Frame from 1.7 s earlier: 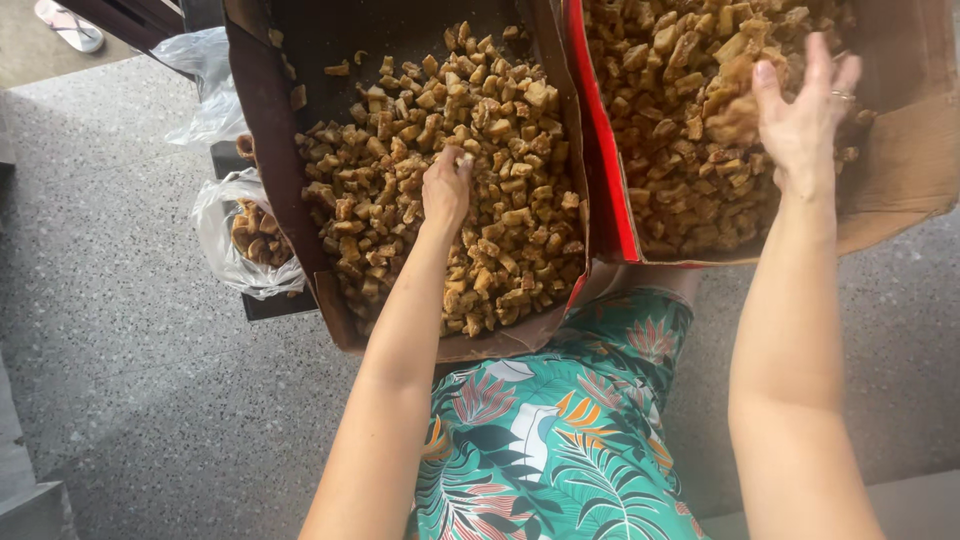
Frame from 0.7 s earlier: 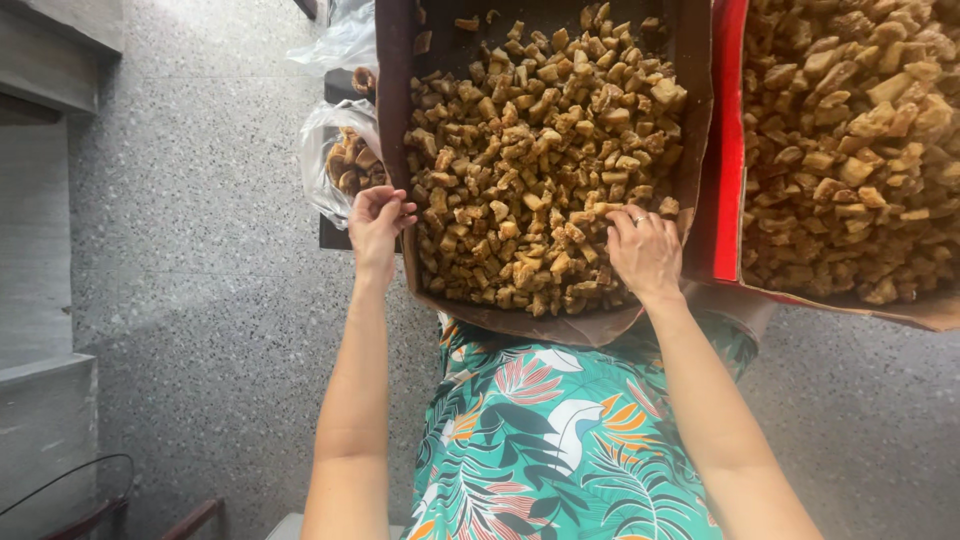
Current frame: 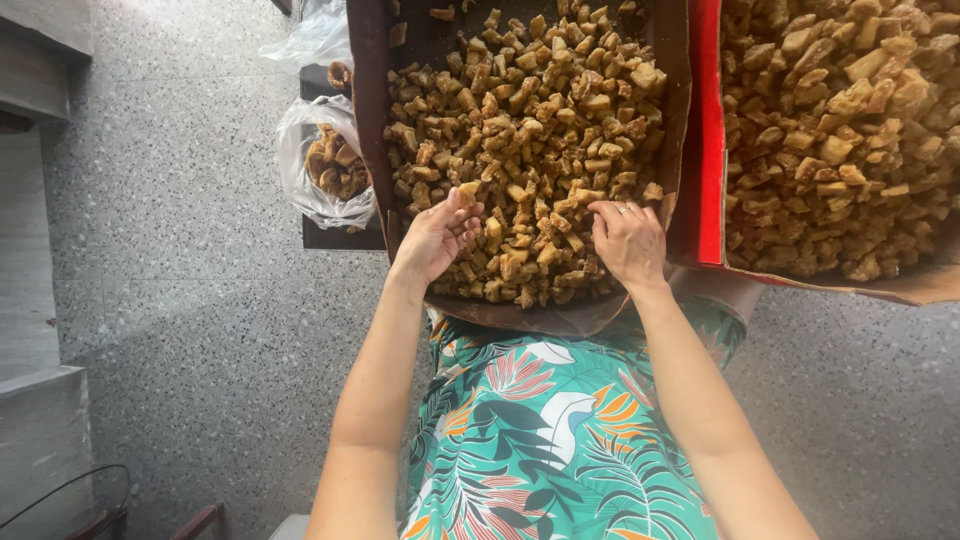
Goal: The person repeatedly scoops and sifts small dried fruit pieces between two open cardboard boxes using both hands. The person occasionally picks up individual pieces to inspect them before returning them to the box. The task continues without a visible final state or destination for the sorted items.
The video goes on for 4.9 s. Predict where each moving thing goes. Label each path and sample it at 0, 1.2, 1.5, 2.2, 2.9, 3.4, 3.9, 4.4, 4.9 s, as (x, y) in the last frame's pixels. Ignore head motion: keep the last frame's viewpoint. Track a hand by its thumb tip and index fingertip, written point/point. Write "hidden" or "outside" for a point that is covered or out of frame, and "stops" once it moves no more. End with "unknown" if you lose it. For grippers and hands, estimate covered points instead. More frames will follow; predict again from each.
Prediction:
handful of golden dried pieces: hidden hidden (573, 221) (572, 216) (565, 227) (577, 220) (576, 229) (571, 225) (603, 223)
left hand: (451, 190)/(470, 198) (480, 193)/(453, 146) (517, 210)/(521, 166) (536, 193)/(529, 185) (551, 201)/(544, 196) (539, 190)/(546, 194) (541, 204)/(555, 201) (548, 206)/(537, 187) (535, 210)/(547, 194)
right hand: (597, 215)/(594, 208) (610, 214)/(606, 203) (585, 200)/(581, 185) (599, 197)/(571, 187) (566, 205)/(550, 203) (626, 191)/(587, 183) (610, 193)/(573, 199) (579, 203)/(568, 191) (621, 193)/(602, 203)

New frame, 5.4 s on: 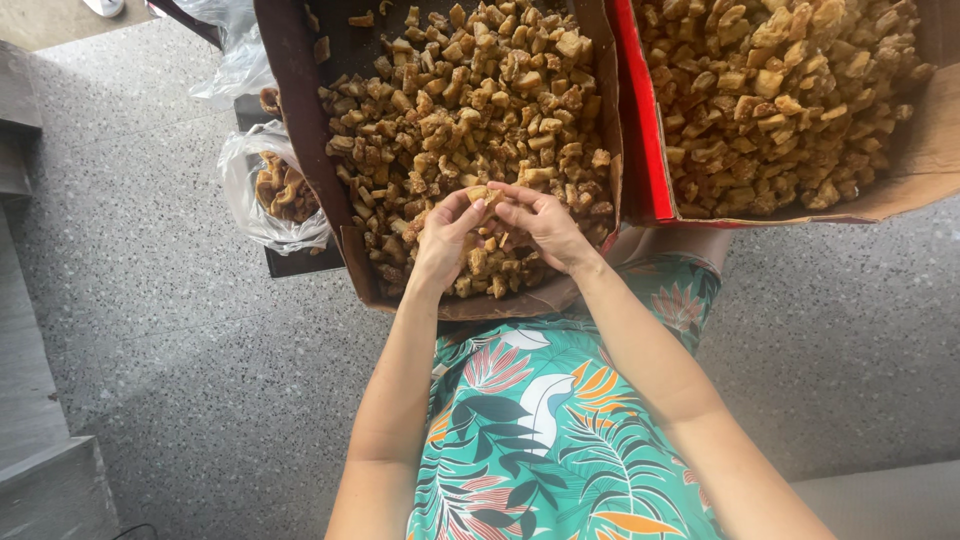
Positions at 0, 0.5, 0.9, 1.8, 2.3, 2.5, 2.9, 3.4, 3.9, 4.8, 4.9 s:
handful of golden dried pieces: (513, 222) (515, 214) (513, 219) (517, 214) (516, 221) (521, 210) (531, 205) (518, 213) (524, 213) hidden hidden
left hand: (481, 201)/(488, 192) (484, 200)/(485, 186) (466, 191)/(484, 198) (512, 207)/(498, 185) (502, 191)/(497, 180) (481, 186)/(499, 195) (533, 221)/(538, 196) (420, 176)/(436, 175) (485, 195)/(491, 173) (396, 211)/(383, 193) (406, 200)/(388, 171)
right hand: (506, 205)/(493, 189) (496, 206)/(494, 184) (502, 217)/(493, 197) (532, 183)/(515, 190) (531, 179)/(509, 195) (536, 176)/(508, 195) (539, 183)/(513, 177) (538, 202)/(523, 174) (558, 179)/(521, 178) outside outside

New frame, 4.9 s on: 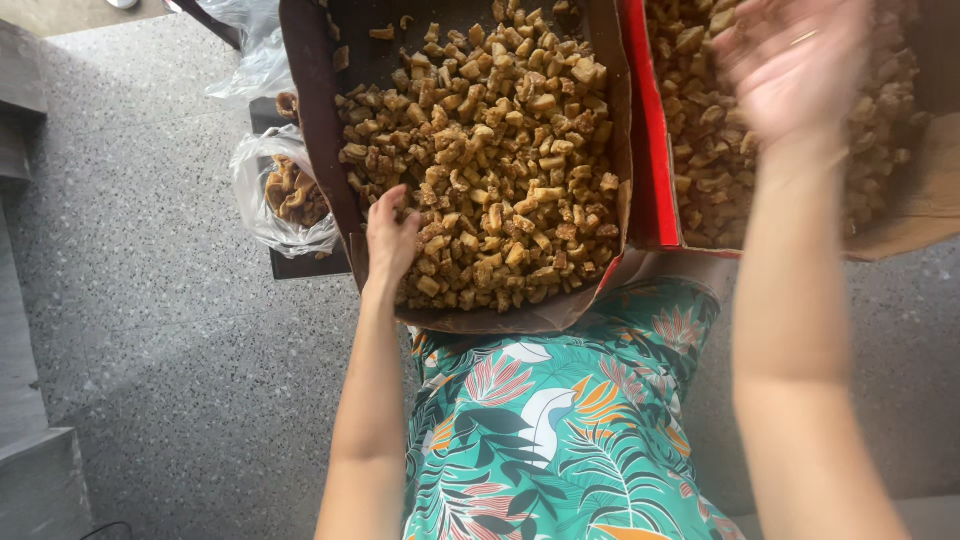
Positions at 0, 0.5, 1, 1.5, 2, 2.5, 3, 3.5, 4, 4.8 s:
handful of golden dried pieces: hidden hidden (524, 209) (539, 227) (548, 226) (542, 226) (529, 231) (543, 227) (514, 236) (528, 221)
left hand: (417, 212)/(401, 182) (468, 217)/(457, 182) (526, 232)/(526, 189) (513, 215)/(511, 167) (446, 260)/(448, 209) (424, 224)/(431, 203) (508, 208)/(504, 206) (474, 198)/(483, 211) (486, 219)/(501, 207) (503, 223)/(491, 219)
right hand: (847, 7)/(812, 1) (557, 204)/(546, 197) (569, 191)/(531, 189) (570, 190)/(525, 186) (564, 191)/(541, 194) (577, 188)/(536, 188) (557, 194)/(518, 195) (558, 195)/(532, 191) (527, 216)/(508, 200) (537, 217)/(519, 212)

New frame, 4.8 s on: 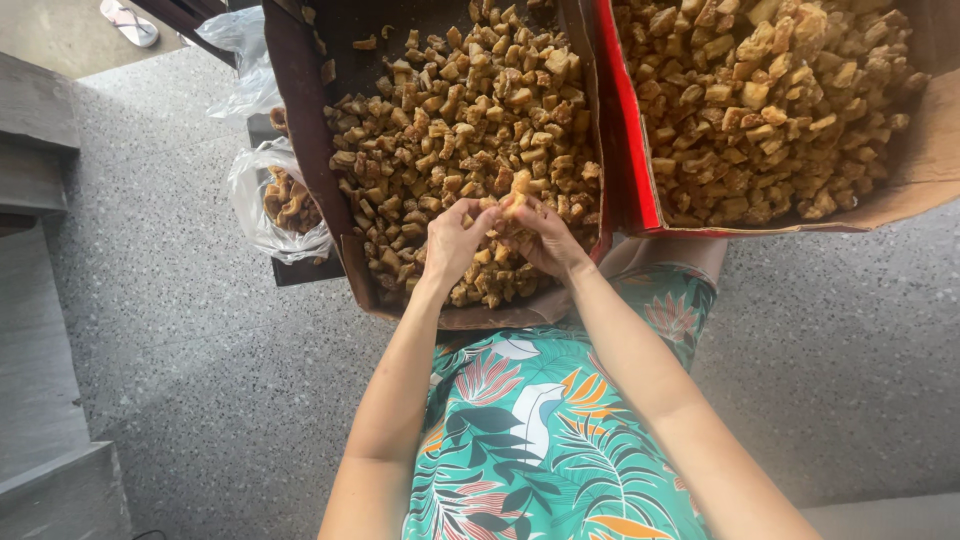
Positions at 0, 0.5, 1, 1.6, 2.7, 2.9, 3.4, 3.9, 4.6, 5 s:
handful of golden dried pieces: (518, 210) (520, 211) (521, 212) (514, 231) (531, 209) stops
left hand: (493, 214)/(482, 211) (482, 205)/(488, 216) (463, 205)/(470, 206) (509, 201)/(503, 177) (479, 252)/(468, 232) (485, 276)/(468, 253) (462, 230)/(481, 208) (504, 198)/(507, 178) (498, 204)/(494, 170) (429, 189)/(467, 183)
right hand: (526, 206)/(509, 202) (512, 218)/(504, 207) (526, 214)/(509, 198) (520, 209)/(499, 222) (571, 174)/(529, 173) (568, 174)/(532, 171) (570, 174)/(524, 173) (565, 180)/(540, 171) (558, 179)/(522, 172) (569, 173)/(531, 170)

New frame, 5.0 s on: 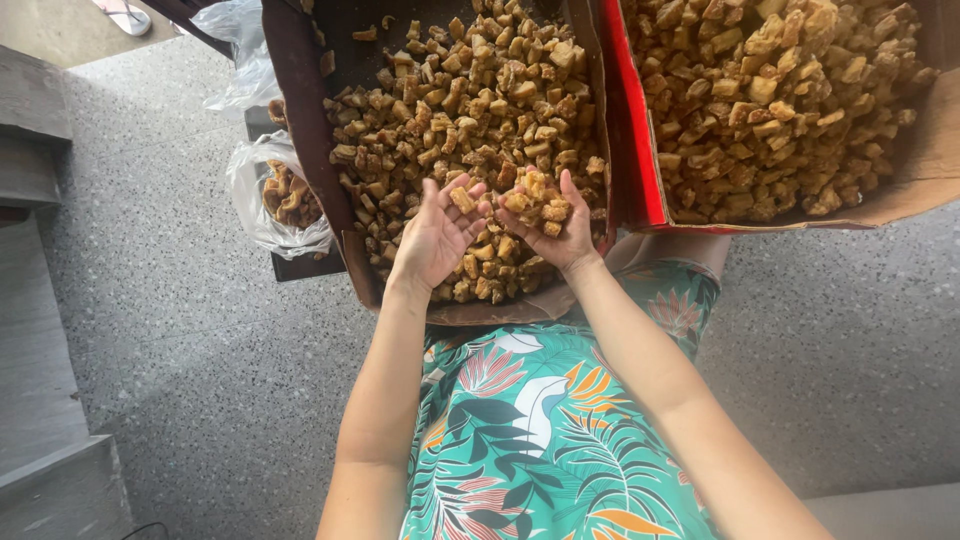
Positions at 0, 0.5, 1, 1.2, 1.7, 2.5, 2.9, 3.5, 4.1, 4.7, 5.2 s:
left hand: (428, 186)/(467, 180) (467, 191)/(458, 161) (488, 235)/(491, 198) (474, 235)/(482, 201) (528, 228)/(534, 198) (452, 202)/(464, 173) (478, 246)/(474, 217) (488, 225)/(502, 206) (458, 184)/(458, 160) (463, 192)/(457, 154) (457, 186)/(451, 162)
right hand: (570, 169)/(531, 166) (582, 168)/(541, 163) (590, 166)/(546, 157) (591, 164)/(547, 157) (584, 169)/(531, 166) (567, 171)/(542, 163) (569, 174)/(550, 160) (569, 173)/(530, 167) (571, 171)/(532, 164) (563, 173)/(531, 163) (562, 173)/(530, 164)

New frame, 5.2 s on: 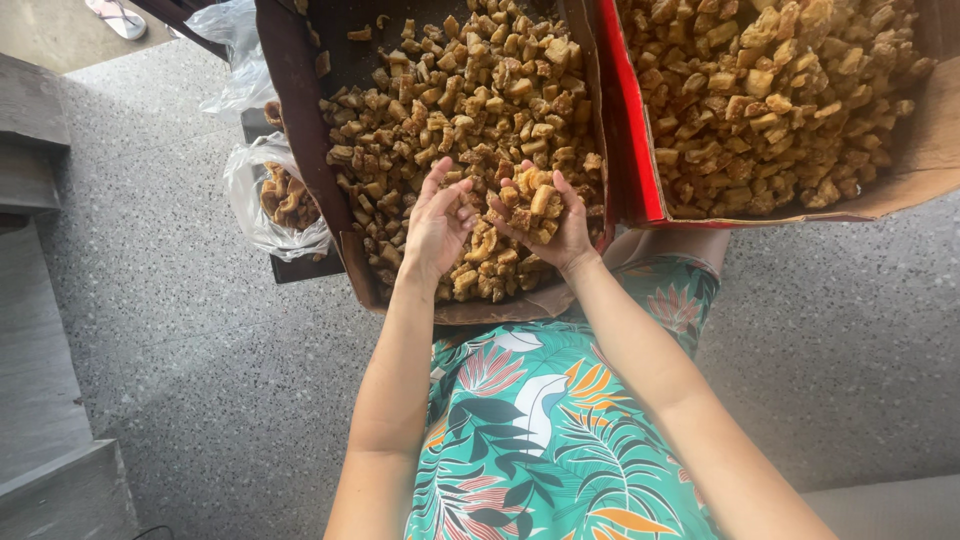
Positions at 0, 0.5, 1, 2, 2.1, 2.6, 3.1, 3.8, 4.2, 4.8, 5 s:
handful of golden dried pieces: (531, 204) (611, 146) hidden hidden hidden hidden hidden hidden hidden hidden hidden
handful of golden dried pieces: hidden hidden hidden hidden (539, 220) (561, 219) (554, 208) (528, 209) (530, 219) (555, 199) (549, 197)
left hand: (455, 185)/(449, 161) (441, 192)/(449, 191) (479, 204)/(479, 193) (483, 222)/(489, 209) (484, 217)/(489, 203) (529, 261)/(513, 198) (470, 211)/(458, 202) (479, 165)/(487, 154) (524, 197)/(532, 158) (512, 237)/(491, 178) (516, 246)/(498, 201)
right hand: (560, 171)/(527, 162) (656, 115)/(621, 111) (550, 133)/(547, 120) (537, 192)/(522, 201) (550, 189)/(530, 193) (586, 170)/(570, 186) (577, 167)/(543, 166) (562, 171)/(521, 166) (557, 175)/(508, 184) (585, 164)/(555, 156) (587, 167)/(555, 158)

